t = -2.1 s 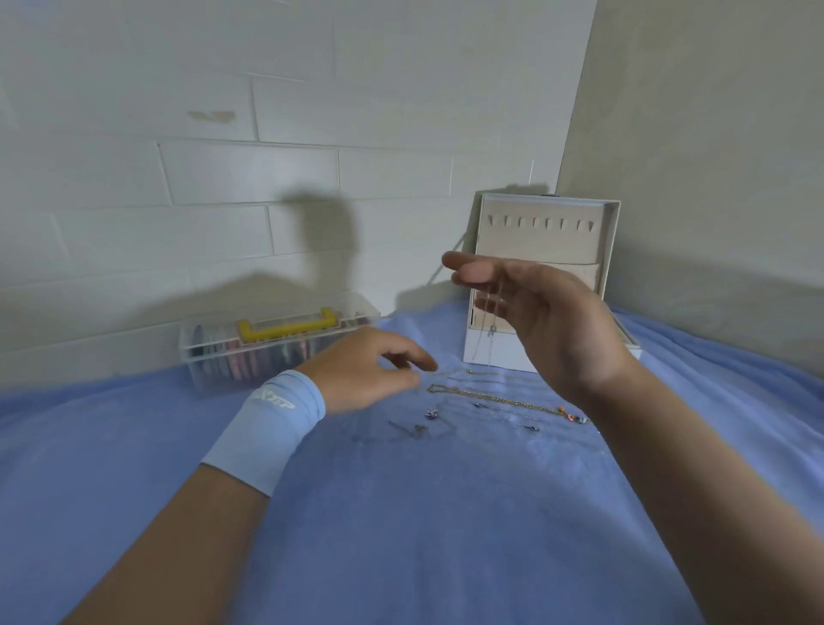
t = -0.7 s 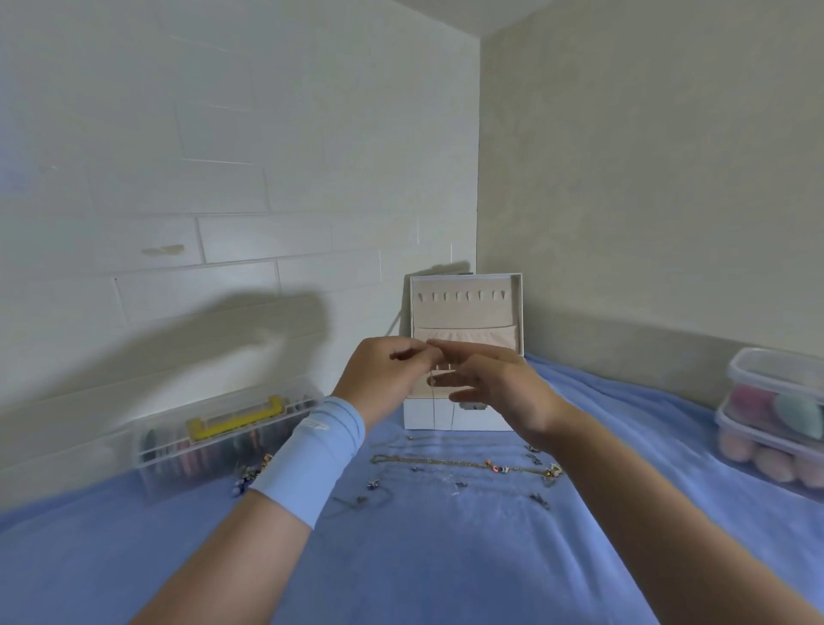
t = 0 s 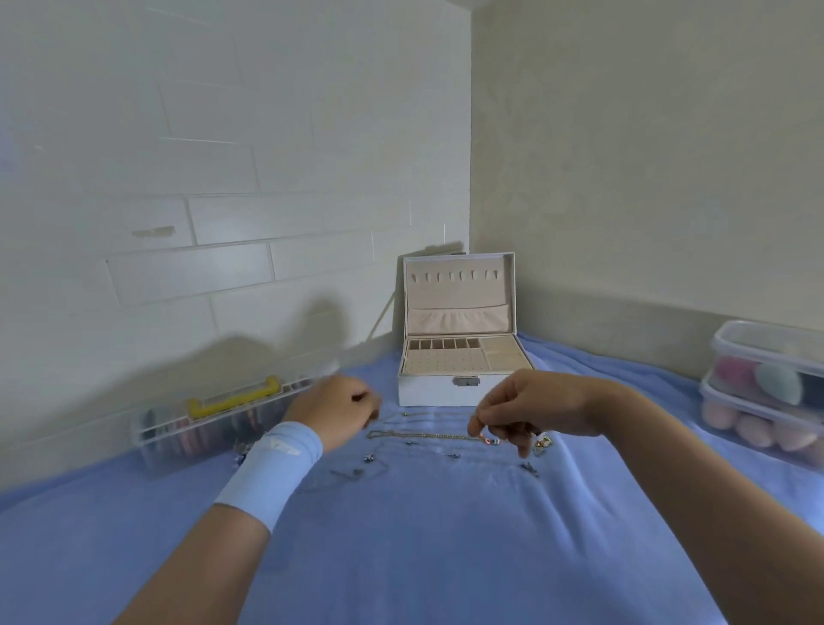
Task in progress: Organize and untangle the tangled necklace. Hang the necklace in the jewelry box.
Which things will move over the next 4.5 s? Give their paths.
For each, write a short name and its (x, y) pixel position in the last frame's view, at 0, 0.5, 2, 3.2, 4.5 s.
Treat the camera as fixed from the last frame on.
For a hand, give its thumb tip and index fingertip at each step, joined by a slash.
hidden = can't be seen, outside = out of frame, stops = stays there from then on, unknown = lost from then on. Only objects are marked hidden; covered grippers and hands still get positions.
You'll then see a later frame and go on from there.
thin silver necklace with pale pendant: (435, 436) (442, 482) stops
thin silver necklace with small metal charm: (350, 475) hidden (308, 435) (456, 304) (454, 321)
left hand: (371, 396)/(368, 424) (377, 445)/(353, 460) (305, 419)/(300, 431) (398, 282)/(403, 290) (400, 276)/(411, 272)
right hand: (484, 419)/(474, 437) (505, 492)/(504, 486) (333, 438)/(329, 428) (434, 275)/(425, 283) (459, 324)/(459, 331)

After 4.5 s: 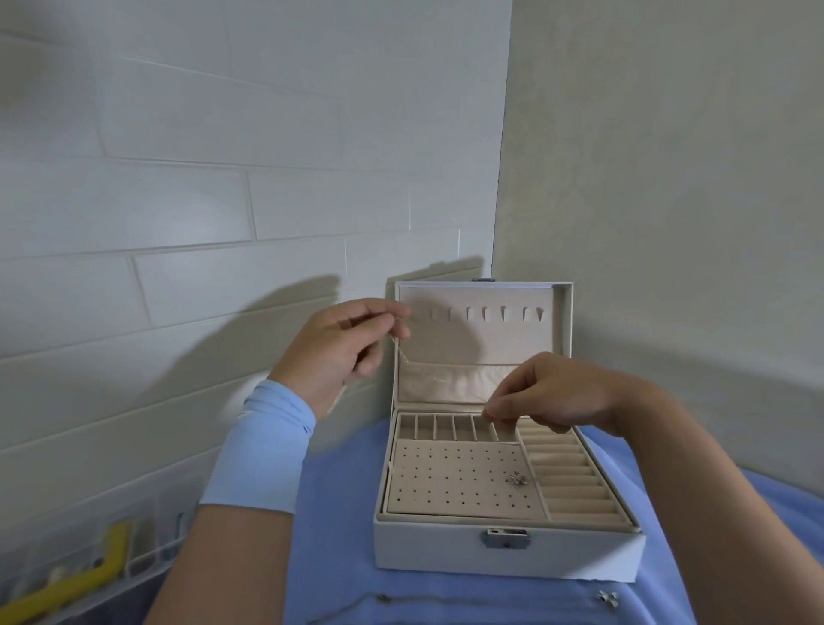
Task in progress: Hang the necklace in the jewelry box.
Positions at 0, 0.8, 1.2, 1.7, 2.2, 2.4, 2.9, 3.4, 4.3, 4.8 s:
thin silver necklace with small metal charm: (483, 415) (506, 423) (498, 423) (466, 398) (468, 371) (449, 405) (419, 378) (215, 538) (230, 624) outside
left hand: (386, 323)/(407, 318) (426, 358)/(457, 362) (473, 384)/(466, 416) (421, 356)/(423, 388) (410, 336)/(429, 355) (389, 384)/(395, 406) (375, 390)/(395, 377) (195, 483)/(232, 443) (182, 622)/(200, 601) (192, 579)/(205, 580)
right hand: (487, 412)/(486, 426) (477, 369)/(467, 392) (471, 373)/(463, 396) (491, 400)/(485, 415) (495, 387)/(488, 410) (483, 390)/(476, 412) (438, 373)/(427, 379) (219, 617)/outside (250, 612)/outside outside

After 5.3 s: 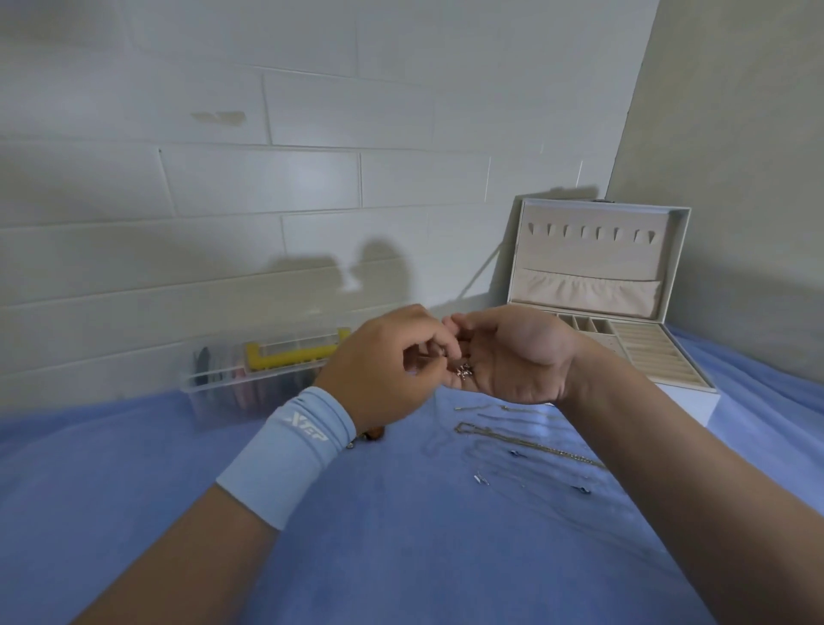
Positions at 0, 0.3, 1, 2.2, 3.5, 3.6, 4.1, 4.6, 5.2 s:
thin silver necklace with small metal charm: (461, 369) (448, 375) (433, 387) stops
left hand: (443, 358)/(457, 359) (457, 384)/(462, 367) (421, 345)/(438, 347) (423, 369)/(434, 370) (434, 373)/(449, 374) (433, 371)/(445, 375) stops
right hand: (447, 326)/(440, 334) (440, 331)/(437, 339) (463, 316)/(450, 333) (451, 349)/(446, 350) (436, 349)/(433, 359) (435, 349)/(430, 359) (435, 357)/(432, 354) (441, 358)/(435, 362) (437, 366)/(429, 372)

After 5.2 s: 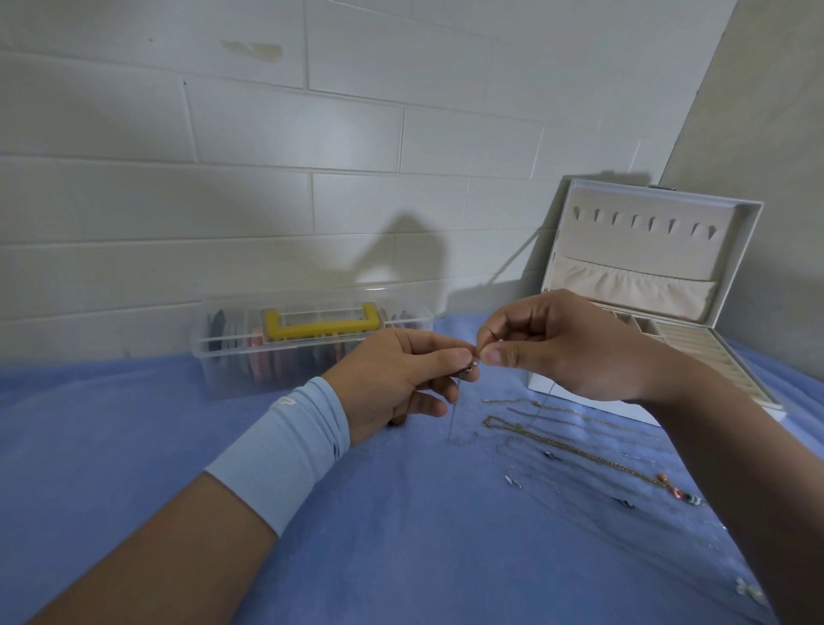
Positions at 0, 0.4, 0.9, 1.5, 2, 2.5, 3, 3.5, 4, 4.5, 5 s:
thin silver necklace with small metal charm: (467, 374) (467, 374) (468, 373) (466, 372) (462, 367) (469, 360) (472, 359) (468, 359) (472, 366) (498, 358) (497, 368)
left hand: (465, 356)/(479, 360) (466, 358)/(480, 362) (467, 358)/(480, 362) (465, 355)/(481, 359) (463, 340)/(470, 341) (467, 338)/(473, 335) (460, 332)/(481, 341) (449, 346)/(475, 341) (491, 309)/(503, 317) (522, 281)/(518, 299) (511, 295)/(516, 306)
right hand: (482, 352)/(470, 358) (477, 347)/(473, 353) (478, 351)/(476, 356) (480, 357)/(477, 364) (482, 353)/(485, 359) (472, 337)/(482, 350) (492, 328)/(498, 341) (500, 327)/(506, 341) (510, 296)/(515, 308) (532, 282)/(532, 292) (537, 266)/(526, 278)

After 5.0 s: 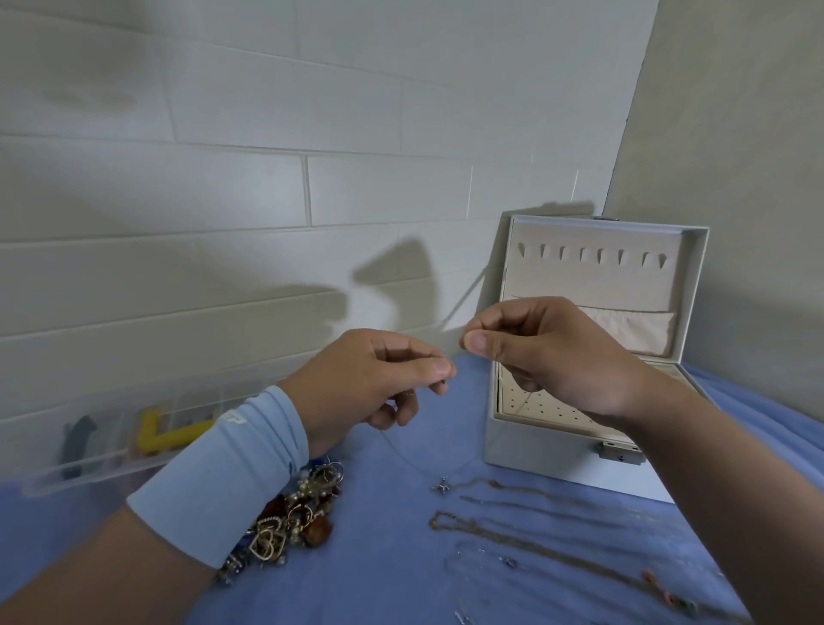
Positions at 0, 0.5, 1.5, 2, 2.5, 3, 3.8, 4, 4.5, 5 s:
thin silver necklace with small metal charm: (431, 466) (420, 476) (421, 475) (426, 475) (436, 471) (433, 464) (411, 450) (411, 449) (446, 422) (440, 429)
left hand: (445, 366)/(452, 380) (452, 379)/(462, 395) (454, 377)/(463, 395) (459, 379)/(466, 396) (454, 377)/(458, 393) (454, 350)/(461, 359) (447, 337)/(452, 343) (444, 335)/(454, 341) (434, 329)/(441, 338) (431, 312)/(432, 331)
right hand: (466, 336)/(457, 347) (459, 352)/(459, 372) (460, 358)/(459, 381) (458, 368)/(457, 378) (468, 380)/(456, 369) (455, 355)/(453, 362) (471, 332)/(459, 343) (473, 324)/(460, 340) (475, 307)/(469, 330) (470, 316)/(460, 339)

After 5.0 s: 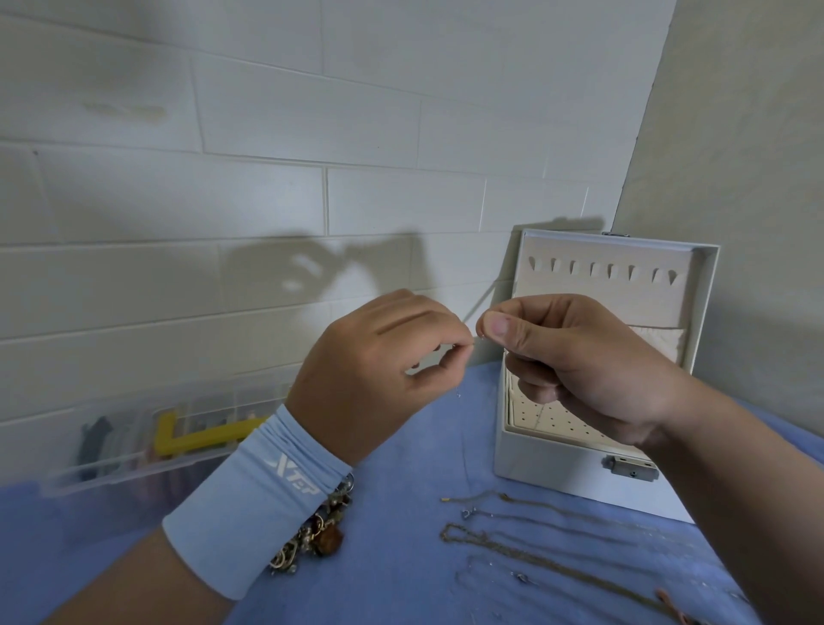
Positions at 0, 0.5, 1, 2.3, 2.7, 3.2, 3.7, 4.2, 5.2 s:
thin silver necklace with small metal charm: (457, 438) (454, 439) (455, 439) (458, 440) (461, 438) (478, 434) (487, 437) (483, 437) (480, 438)
left hand: (449, 322)/(450, 341) (452, 322)/(452, 339) (450, 324)/(449, 342) (454, 337)/(453, 354) (446, 338)/(452, 350) (457, 329)/(458, 346) stops
right hand: (489, 326)/(478, 349) (486, 327)/(470, 349) (485, 332)/(465, 348) (480, 354)/(475, 380) (470, 375)/(494, 401) (489, 351)/(484, 357) (495, 334)/(498, 346) (497, 341)/(493, 353) (488, 349)/(489, 359)

